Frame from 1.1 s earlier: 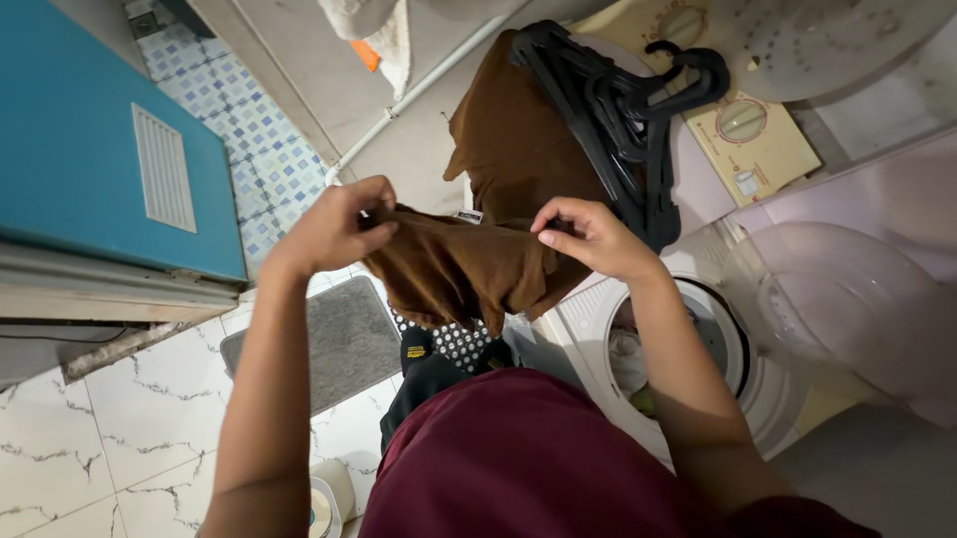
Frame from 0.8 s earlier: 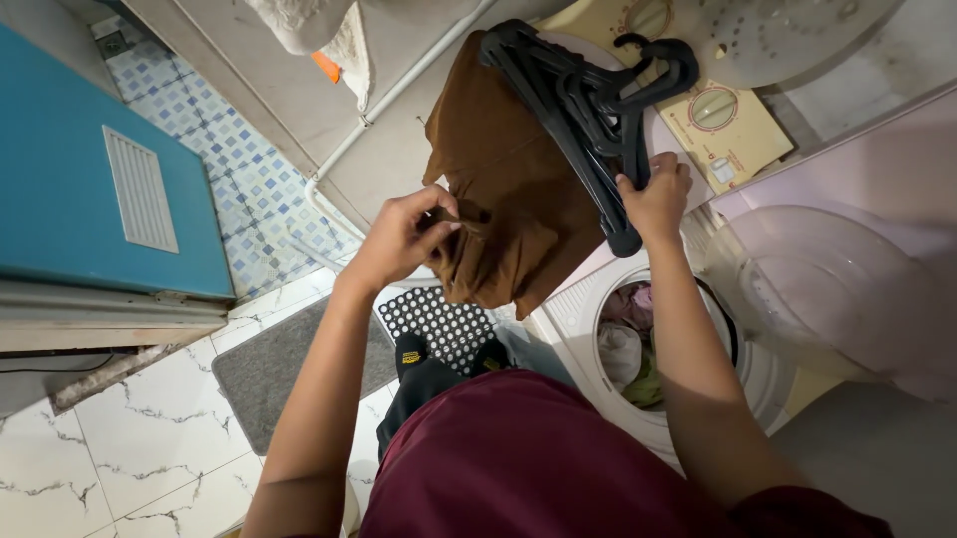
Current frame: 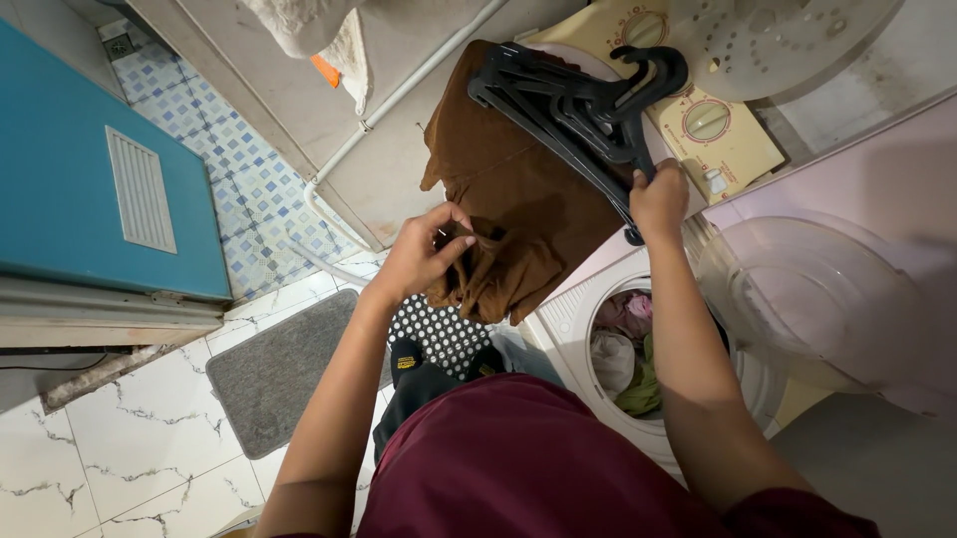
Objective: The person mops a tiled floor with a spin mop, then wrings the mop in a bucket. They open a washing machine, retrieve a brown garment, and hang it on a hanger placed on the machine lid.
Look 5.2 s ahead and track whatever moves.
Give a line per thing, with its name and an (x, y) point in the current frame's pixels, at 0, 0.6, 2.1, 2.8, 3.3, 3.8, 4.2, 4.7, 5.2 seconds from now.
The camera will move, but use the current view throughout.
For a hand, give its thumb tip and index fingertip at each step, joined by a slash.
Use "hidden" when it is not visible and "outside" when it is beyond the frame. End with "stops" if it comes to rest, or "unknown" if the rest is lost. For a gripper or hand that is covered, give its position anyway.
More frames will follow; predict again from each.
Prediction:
small brown garment: (496, 272) (499, 276) (499, 282) (404, 290) (438, 302) (432, 310) (411, 274) (370, 260) (377, 274)
bunch of black hangers: (586, 117) (629, 92) (582, 120) (603, 116) (583, 132) stops
single black plastic hanger: hidden hidden (506, 185) (424, 194) (461, 196) (476, 192) (531, 177) (527, 198) (526, 203)
left hand: (471, 242)/(465, 229) (483, 240)/(481, 228) (496, 203)/(503, 208) (415, 236)/(424, 240) (441, 237)/(459, 243) (460, 237)/(471, 234) (392, 247)/(397, 224) (330, 221)/(340, 214) (330, 233)/(349, 209)
right hand: (638, 174)/(655, 172) (652, 172)/(660, 182) (616, 208)/(616, 206) (638, 171)/(669, 160) (524, 192)/(506, 192) (547, 190)/(531, 193) (597, 172)/(585, 180) stops

